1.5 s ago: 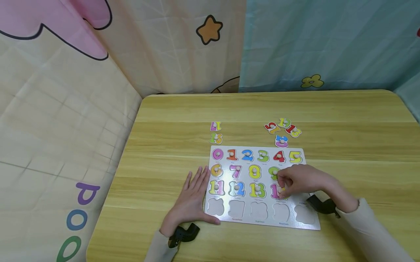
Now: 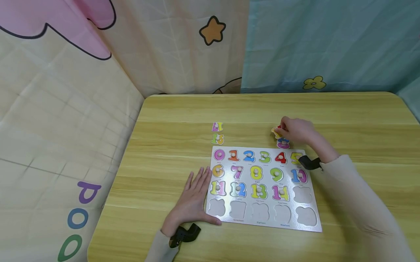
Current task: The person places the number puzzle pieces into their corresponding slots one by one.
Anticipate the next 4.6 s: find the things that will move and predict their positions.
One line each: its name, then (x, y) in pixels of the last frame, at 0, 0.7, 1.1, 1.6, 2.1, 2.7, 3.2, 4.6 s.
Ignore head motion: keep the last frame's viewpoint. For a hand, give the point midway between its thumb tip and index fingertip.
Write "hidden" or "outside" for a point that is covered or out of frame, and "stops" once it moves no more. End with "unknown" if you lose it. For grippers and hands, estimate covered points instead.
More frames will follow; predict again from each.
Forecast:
orange and red number 15 piece: (278, 132) (303, 182) (301, 194) stops
right hand: (280, 132) (304, 183) (304, 198) (301, 197) (299, 195) (302, 198) (301, 196) (289, 185)

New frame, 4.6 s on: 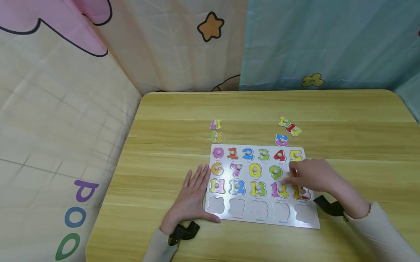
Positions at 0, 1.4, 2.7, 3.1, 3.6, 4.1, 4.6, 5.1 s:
green and orange number 16 piece: (217, 137) (214, 137) (215, 203) stops
right hand: (288, 183) (215, 139) (216, 207) (214, 209) (216, 209) (214, 187) (214, 127) (219, 130)

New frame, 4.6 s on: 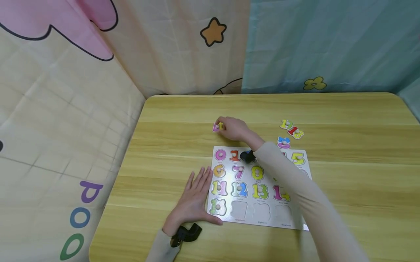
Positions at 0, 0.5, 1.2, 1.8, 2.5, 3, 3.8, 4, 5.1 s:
yellow and purple number 17 piece: (219, 127) (223, 132) (239, 155) (243, 206) (238, 207) stops
right hand: (216, 129) (221, 132) (239, 154) (239, 204) (235, 207) (235, 207) (237, 211) (236, 211) (298, 129)

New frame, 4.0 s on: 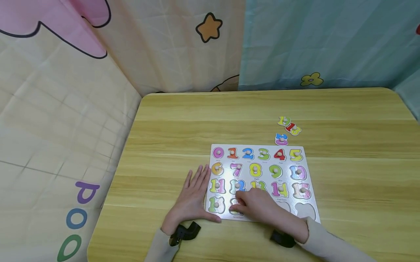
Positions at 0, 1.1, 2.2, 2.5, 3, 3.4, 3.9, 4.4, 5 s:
red and yellow number 18 piece: (293, 129) (292, 129) (281, 154) (264, 195) (260, 207) stops
right hand: (235, 209) (296, 126) (281, 155) (264, 197) (259, 210) (258, 211) (258, 210) (262, 208) (286, 119)

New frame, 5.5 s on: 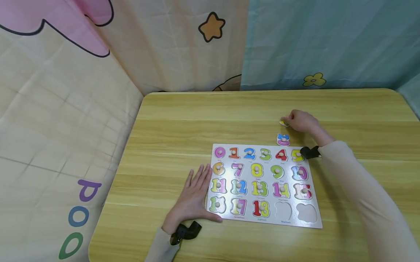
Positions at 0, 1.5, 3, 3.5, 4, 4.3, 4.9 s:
yellow and green number 19 piece: (285, 122) (286, 208) stops
right hand: (287, 121) (287, 211) (282, 213) (283, 213) (280, 199) (282, 162) (284, 143)

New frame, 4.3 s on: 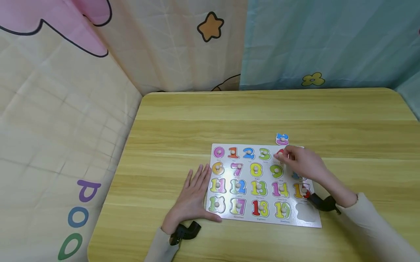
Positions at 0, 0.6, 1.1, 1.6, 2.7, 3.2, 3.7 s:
blue and pink number 20 piece: (282, 139) (281, 139) (280, 139) (288, 139) (308, 212) stops
right hand: (281, 161) (283, 142) (282, 141) (292, 142) (311, 216) (305, 214) (306, 215)

